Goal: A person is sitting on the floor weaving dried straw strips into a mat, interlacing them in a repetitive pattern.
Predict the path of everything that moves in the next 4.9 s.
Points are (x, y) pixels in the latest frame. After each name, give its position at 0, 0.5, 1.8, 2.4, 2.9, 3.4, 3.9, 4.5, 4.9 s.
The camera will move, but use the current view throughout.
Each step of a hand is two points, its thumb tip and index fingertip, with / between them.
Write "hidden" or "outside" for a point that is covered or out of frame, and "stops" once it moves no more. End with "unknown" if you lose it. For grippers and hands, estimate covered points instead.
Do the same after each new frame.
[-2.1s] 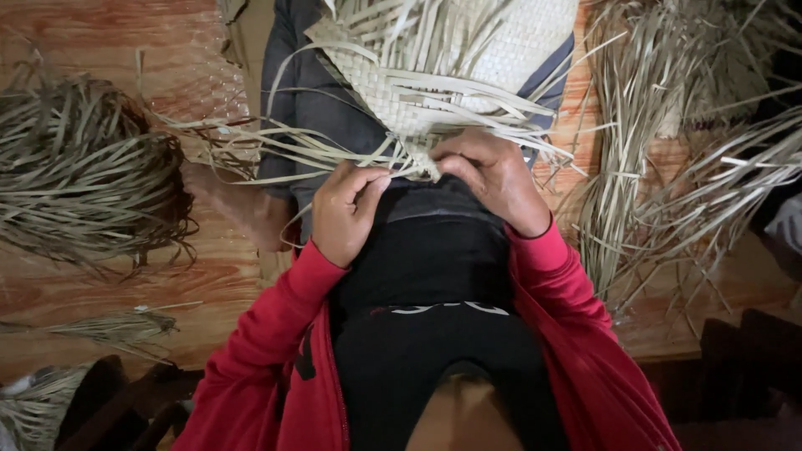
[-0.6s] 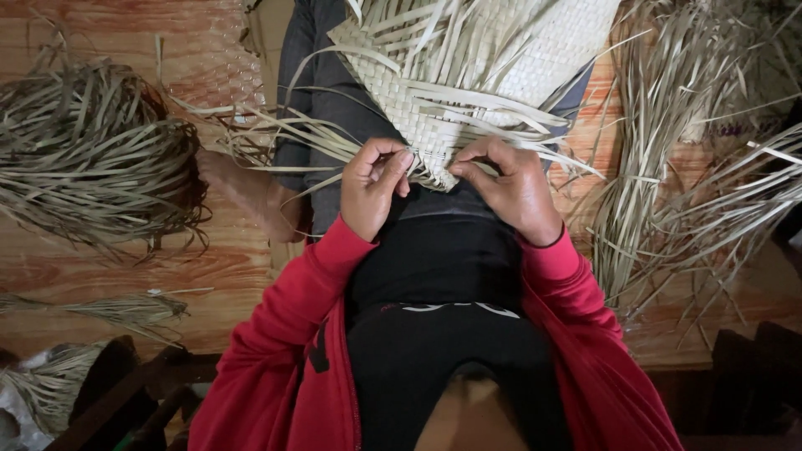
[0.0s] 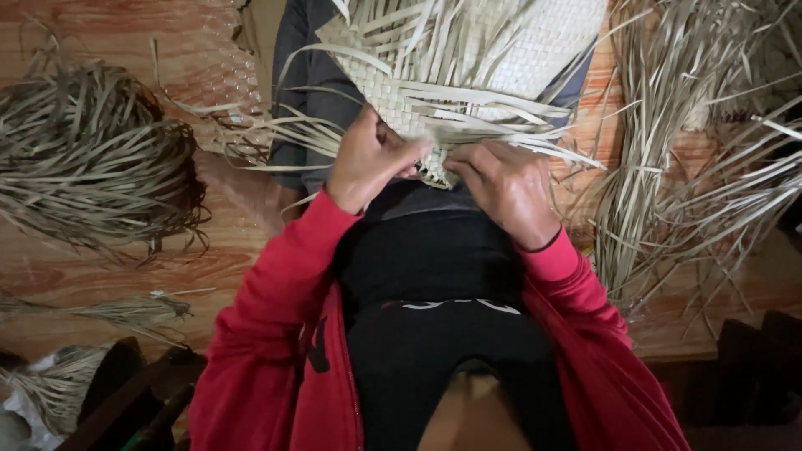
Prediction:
woven straw mat: (457, 69) (450, 72) (438, 80) (436, 75) (447, 71) (444, 70) (441, 75) stops
left hand: (430, 143)/(399, 134) (424, 151)/(411, 160) (403, 156)/(394, 161) (398, 149)/(387, 146) (408, 160)/(389, 153) (369, 146)/(375, 158) (381, 141)/(390, 128) (403, 160)/(399, 157) (403, 161)/(387, 138)
right hand: (447, 162)/(452, 158) (447, 160)/(452, 152) (653, 170)/(651, 161) outside (456, 151)/(460, 144) (449, 152)/(458, 140) (449, 154)/(456, 145) (454, 152)/(461, 142) (453, 152)/(464, 143)

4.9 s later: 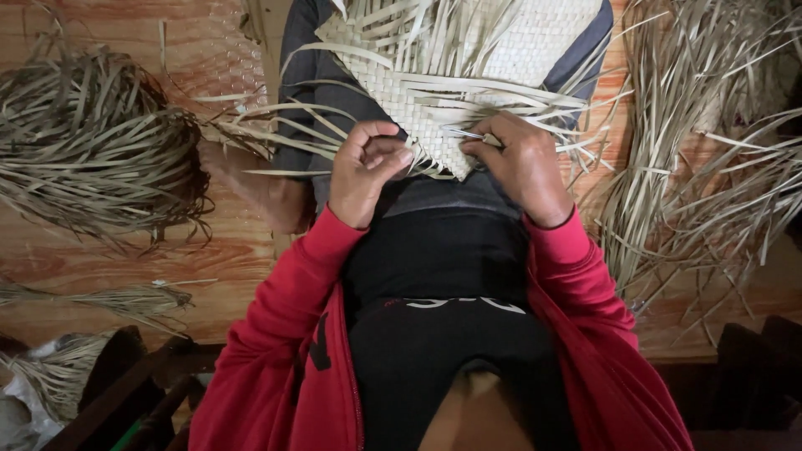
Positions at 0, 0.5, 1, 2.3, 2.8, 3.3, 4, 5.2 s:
small metal weaving tool: (469, 134) (471, 135) (468, 136) (466, 131) (471, 128) (472, 126) (487, 127) (529, 102)
left hand: (409, 155)/(394, 131) (408, 154)/(383, 118) (408, 156)/(402, 142) (409, 145)/(409, 143) (408, 144)/(409, 148) (414, 151)/(417, 143) (419, 154)/(413, 151) (431, 132)/(422, 157)
right hand: (461, 146)/(472, 137) (463, 148)/(473, 137) (462, 148)/(473, 137) (469, 150)/(477, 136) (478, 150)/(483, 137) (474, 146)/(481, 132) (485, 142)/(492, 128) (515, 136)/(531, 114)

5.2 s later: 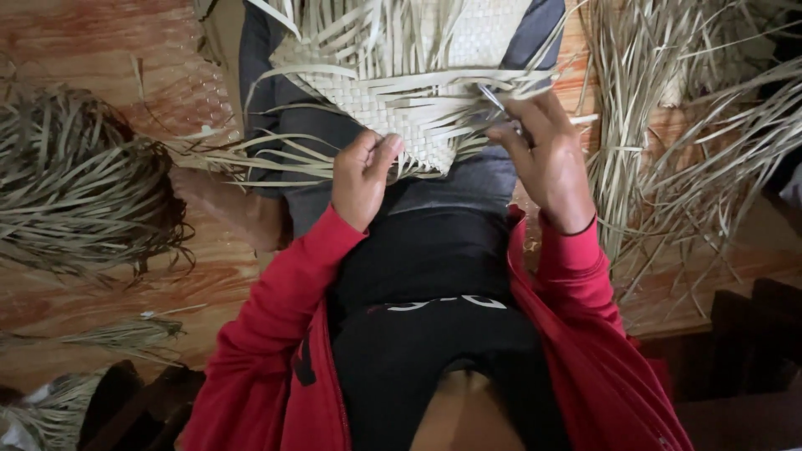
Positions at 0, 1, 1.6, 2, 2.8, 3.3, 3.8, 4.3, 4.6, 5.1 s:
woven straw mat: (407, 66) (429, 58) (425, 64) (419, 70) (418, 81) stops
small metal weaving tool: (493, 99) (444, 148) (448, 156) (440, 156) (422, 157) (424, 160) hidden hidden hidden hidden
left hand: (400, 138)/(395, 163) (408, 154)/(401, 151) (380, 138)/(385, 161) (377, 142)/(380, 164) (405, 162)/(392, 163) (405, 166)/(385, 190) (395, 165)/(388, 188) (395, 165)/(383, 189) (401, 170)/(391, 189) (389, 174)/(391, 174)
right hand: (483, 133)/(497, 110) (464, 162)/(456, 145) (469, 164)/(459, 158) (463, 165)/(453, 163) (446, 163)/(435, 164) (446, 164)/(432, 163) (467, 180)/(432, 171) (437, 170)/(426, 170) (434, 170)/(424, 169) (452, 175)/(431, 175)

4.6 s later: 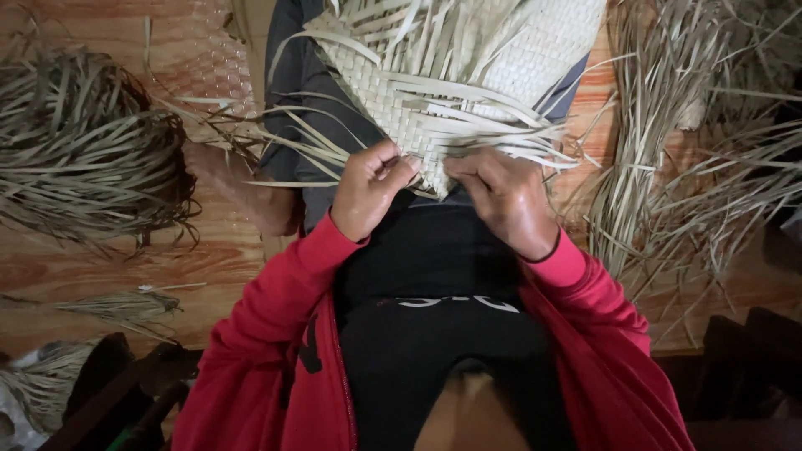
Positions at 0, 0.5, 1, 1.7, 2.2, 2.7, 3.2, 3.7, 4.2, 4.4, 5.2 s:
woven straw mat: (451, 78) (451, 78) (455, 79) (449, 78) (449, 77) (450, 74) (456, 74) (455, 71) (468, 57) (467, 52) (459, 57)
left hand: (420, 163)/(409, 181) (409, 166)/(411, 165) (410, 167)/(411, 176) (403, 163)/(413, 164) (408, 167)/(411, 173) (404, 153)/(403, 172) (421, 168)/(419, 178) (402, 163)/(408, 166) (278, 225)/(278, 219) (143, 271)/(132, 253) unknown
right hand: (455, 166)/(446, 163) (473, 172)/(451, 171) (465, 176)/(458, 176) (465, 170)/(461, 172) (453, 170)/(454, 165) (461, 169)/(459, 160) (462, 167)/(461, 167) (457, 168)/(455, 163) (451, 160)/(451, 158) (458, 163)/(458, 158) (449, 151)/(452, 152)

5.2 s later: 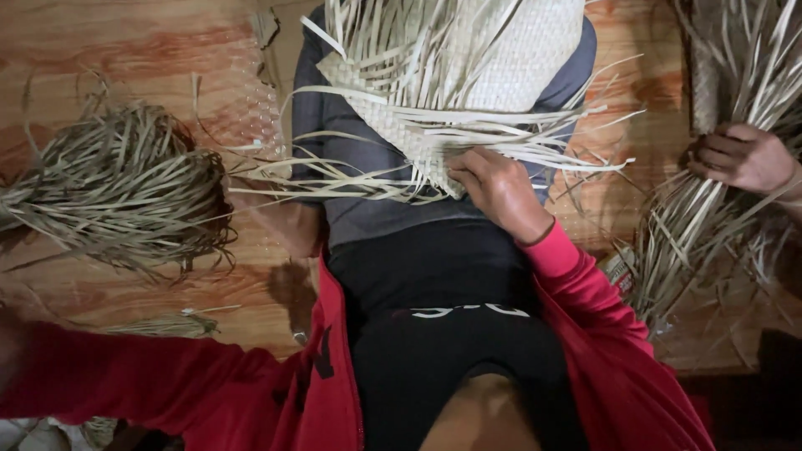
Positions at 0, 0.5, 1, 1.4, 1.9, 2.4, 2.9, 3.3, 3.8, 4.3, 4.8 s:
woven straw mat: (454, 85) (453, 79) (444, 69) (434, 65) (436, 67) (438, 68) (435, 66) (437, 64) (435, 64) (439, 61) (448, 61)
small metal weaving tool: hidden hidden hidden hidden hidden (460, 168) (467, 172) (473, 174) (481, 178) (479, 174) (477, 171)
right hand: (449, 169)/(451, 170) (463, 166)/(464, 164) (438, 153)/(439, 148) (428, 160)/(433, 154) (430, 164)/(431, 157) (430, 165)/(435, 164) (430, 169)/(447, 172) (437, 174)/(454, 175) (444, 170)/(455, 170) (455, 175)/(456, 165) (442, 166)/(449, 160)

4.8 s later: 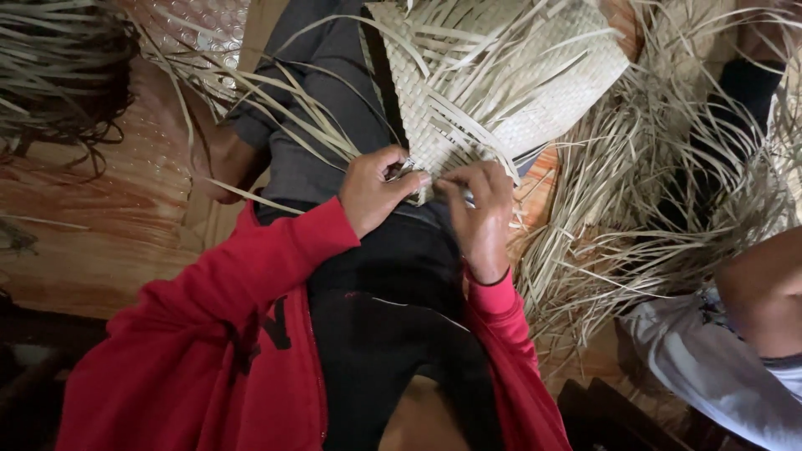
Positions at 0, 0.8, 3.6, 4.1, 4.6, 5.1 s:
woven straw mat: (482, 85) (480, 82) (505, 98) (501, 83) (521, 87) (521, 87)
right hand: (434, 178)/(445, 176) (435, 179)/(445, 181) (447, 172)/(456, 172) (441, 178)/(454, 175) (432, 242)/(445, 218) (447, 230)/(453, 222)

